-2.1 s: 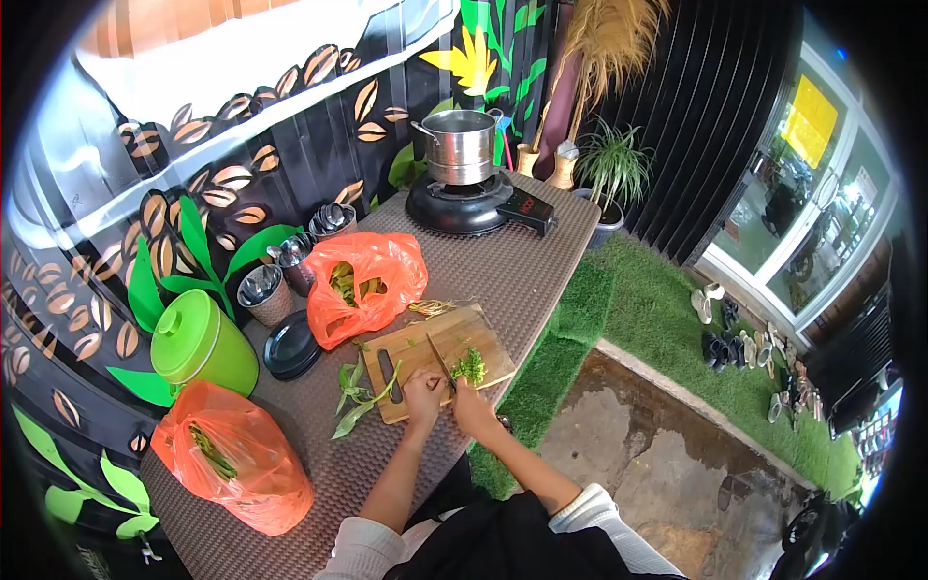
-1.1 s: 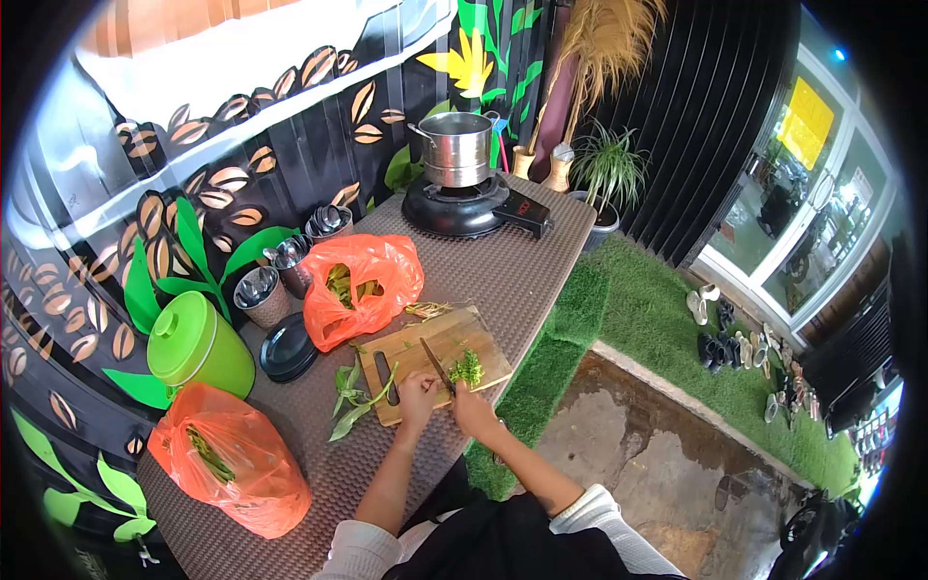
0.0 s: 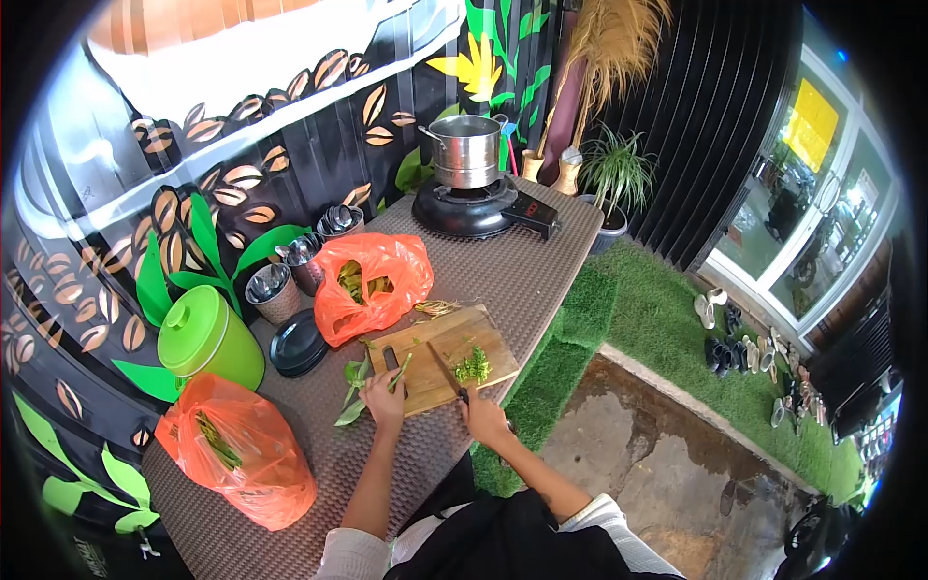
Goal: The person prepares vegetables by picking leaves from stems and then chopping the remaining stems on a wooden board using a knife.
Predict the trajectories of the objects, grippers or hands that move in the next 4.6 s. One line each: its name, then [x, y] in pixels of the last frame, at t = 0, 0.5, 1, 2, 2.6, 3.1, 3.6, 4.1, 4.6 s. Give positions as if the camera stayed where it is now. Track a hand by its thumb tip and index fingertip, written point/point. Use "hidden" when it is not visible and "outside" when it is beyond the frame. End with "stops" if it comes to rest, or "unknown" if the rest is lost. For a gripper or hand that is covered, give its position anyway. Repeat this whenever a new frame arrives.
black-handled kitchen knife: [448, 373] [465, 361] [465, 353] [423, 358] [418, 359] [438, 360] [434, 344] [453, 352] [436, 374]
leafy green vegetable stalk: [368, 389] [398, 389] [427, 399] [439, 392] [437, 396] [435, 390] [424, 395] [419, 391] [414, 379]
left hand: [401, 376]/[397, 369] [436, 373]/[431, 366] [432, 362]/[440, 359] [430, 363]/[440, 359] [430, 364]/[434, 356] [416, 356]/[421, 349] [422, 365]/[416, 360] [419, 358]/[414, 355] [409, 356]/[417, 353]
right hand: [462, 399]/[472, 390] [476, 383]/[487, 378] [468, 377]/[481, 369] [445, 379]/[450, 356] [439, 376]/[441, 355] [446, 370]/[454, 351] [451, 363]/[452, 349] [476, 369]/[478, 357] [462, 390]/[467, 375]

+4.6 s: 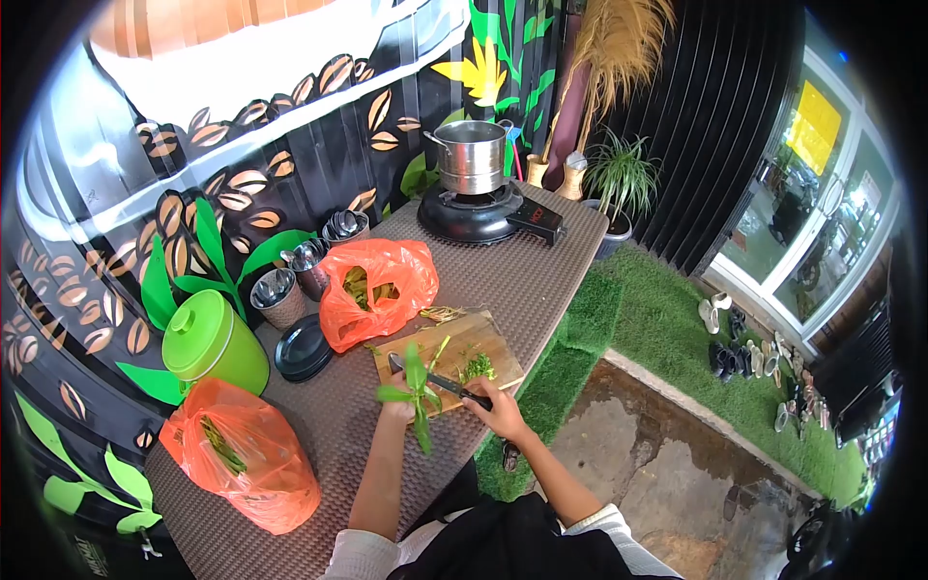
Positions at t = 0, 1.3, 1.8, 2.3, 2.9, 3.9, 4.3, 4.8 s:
black-handled kitchen knife: [441, 381] [463, 322] [452, 327] [464, 320] [476, 328] [460, 359] [429, 356] [432, 352]
leafy green vegetable stalk: [419, 386] [436, 357] [433, 358] [432, 356] [429, 361] [434, 362] [441, 366] [442, 368]
left hand: [414, 363]/[422, 360] [425, 318]/[425, 316] [421, 322]/[417, 319] [417, 317]/[408, 321] [412, 323]/[408, 327] [419, 331]/[426, 330] [429, 338]/[434, 337] [438, 347]/[442, 343]
right hand: [466, 397]/[472, 382] [473, 327]/[481, 320] [470, 336]/[478, 328] [477, 329]/[485, 323] [481, 337]/[490, 332] [482, 376]/[481, 365] [454, 382]/[456, 358] [457, 375]/[460, 356]

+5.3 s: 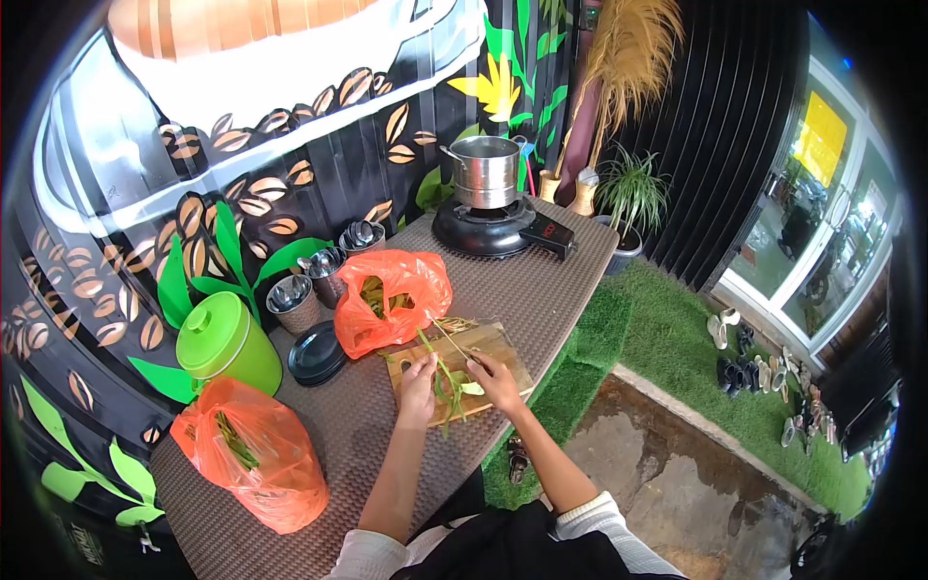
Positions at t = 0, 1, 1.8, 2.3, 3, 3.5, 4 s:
black-handled kitchen knife: [457, 348] [460, 351] [451, 363] [441, 359] [448, 354] [459, 345] [441, 363]
leafy green vegetable stalk: [444, 376] [441, 362] [452, 381] [452, 391] [453, 391] [426, 383] [434, 382]
left hand: [432, 353]/[436, 351] [436, 346]/[435, 337] [442, 348]/[446, 342] [449, 357]/[457, 348] [447, 365]/[455, 356] [419, 354]/[424, 352] [428, 355]/[435, 351]
right hand: [469, 360]/[469, 353] [477, 372]/[469, 384] [471, 385]/[471, 363] [468, 387]/[465, 358] [468, 383]/[470, 357] [472, 362]/[468, 380] [460, 389]/[457, 371]

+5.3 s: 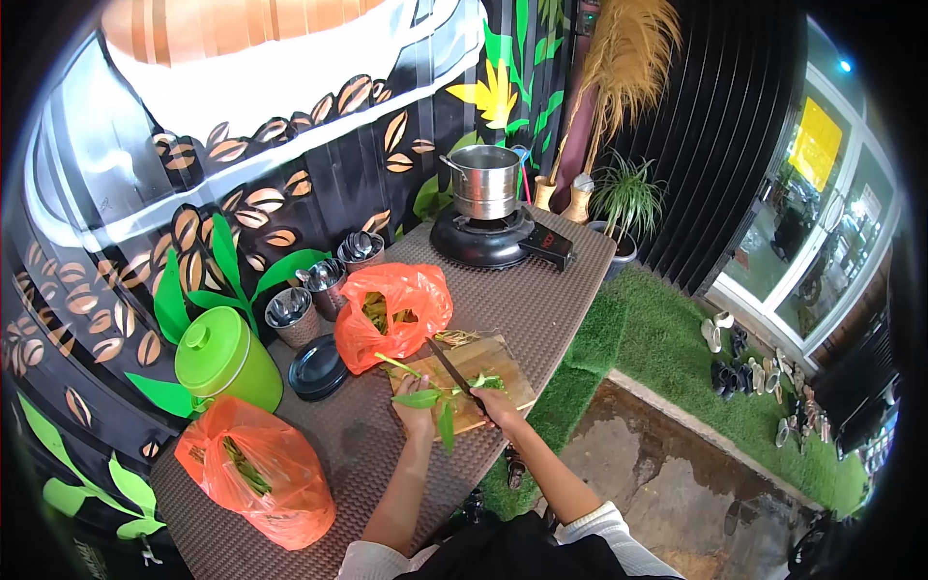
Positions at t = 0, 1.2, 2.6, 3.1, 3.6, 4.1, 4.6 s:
black-handled kitchen knife: [452, 373] [484, 391] [459, 382] [466, 377] [444, 398] [448, 381] [449, 372]
leafy green vegetable stalk: [426, 390] [470, 371] [460, 383] [432, 379] [436, 376] [435, 377] [430, 387]
left hand: [426, 375]/[417, 371] [467, 366]/[462, 356] [465, 376]/[465, 371] [442, 374]/[442, 373] [445, 369]/[437, 368] [450, 373]/[444, 372] [446, 378]/[442, 377]
right hand: [473, 387]/[470, 400] [515, 391]/[503, 369] [480, 404]/[482, 382] [480, 383]/[475, 376] [469, 416]/[467, 397] [470, 406]/[472, 385] [471, 398]/[473, 378]

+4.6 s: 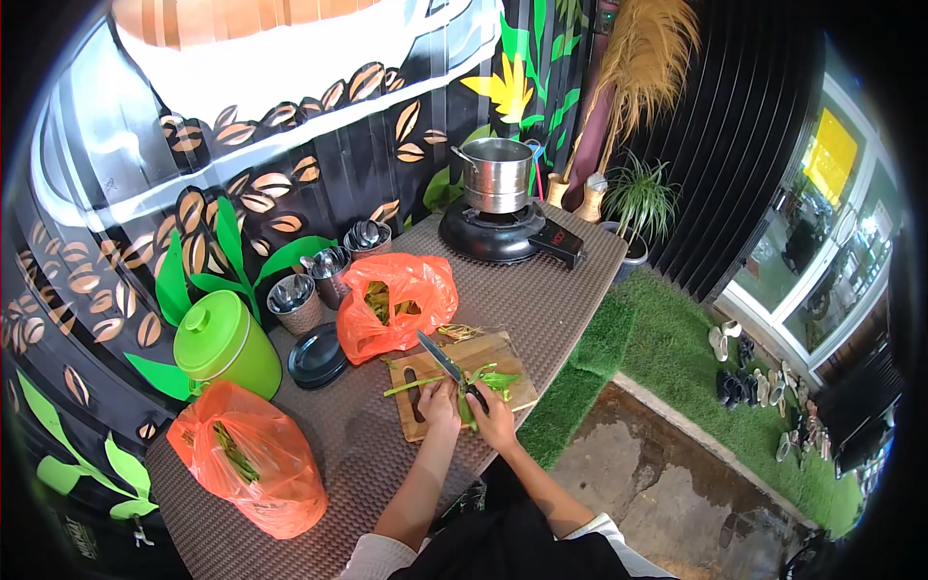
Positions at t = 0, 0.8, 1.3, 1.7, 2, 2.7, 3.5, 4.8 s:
black-handled kitchen knife: [450, 367] [459, 359] [464, 363] [462, 365] [480, 361] [497, 365] [504, 375] [486, 368]
leafy green vegetable stalk: [429, 381] [424, 383] [428, 388] [422, 382] [420, 374] [398, 376] stops
bunch of loose green leaves: hidden hidden hidden [490, 382] [475, 385] [475, 385] [481, 384] [430, 348]
left hand: [447, 373]/[443, 372] [441, 362]/[438, 362] [450, 366]/[447, 367] [446, 370]/[437, 371] [429, 394]/[418, 390] [438, 392]/[432, 384] [461, 394]/[467, 363] [423, 361]/[418, 352]
right hand: [471, 395]/[474, 374] [465, 385]/[461, 371] [469, 382]/[464, 371] [473, 376]/[469, 390] [493, 375]/[481, 383] [511, 388]/[498, 393] [514, 398]/[503, 402] [490, 382]/[497, 379]

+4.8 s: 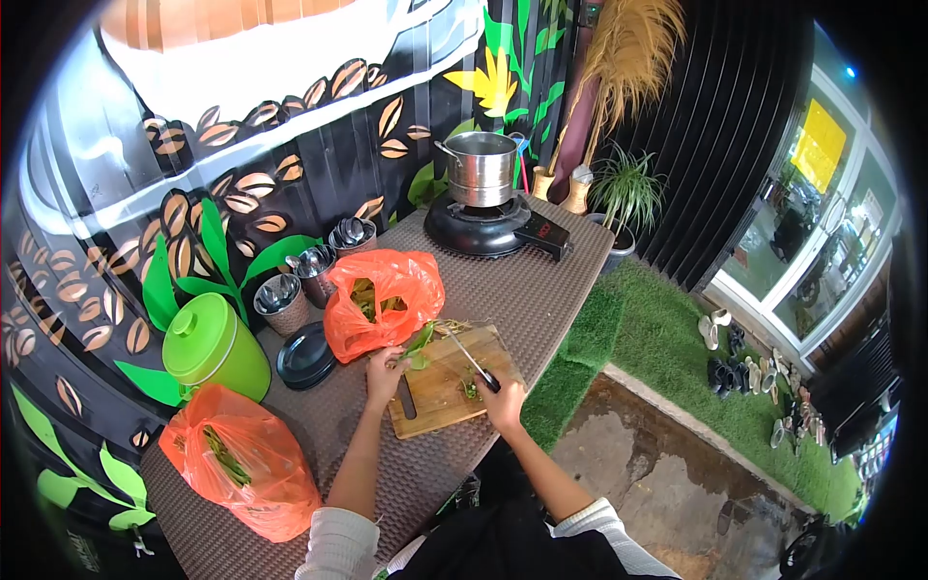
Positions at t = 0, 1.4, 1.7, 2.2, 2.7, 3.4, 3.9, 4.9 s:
black-handled kitchen knife: [474, 362] [457, 370] [460, 353] [464, 360] [470, 383] [471, 381] [465, 378] [462, 378]
bunch of loose green leaves: [418, 344] [417, 372] stops
bunch of thin green stems: hidden [439, 395] [442, 395] [446, 395] [461, 390] stops
left hand: [411, 357]/[405, 348] [443, 392]/[439, 386] [449, 390]/[445, 384] [454, 390]/[447, 385] [456, 393]/[457, 388] stops
right hand: [479, 376]/[486, 373] [464, 386]/[473, 383] [463, 381]/[470, 384] [466, 381]/[474, 384] [482, 410]/[491, 407] [485, 403]/[496, 399] [477, 403]/[486, 397] [469, 401]/[478, 398]

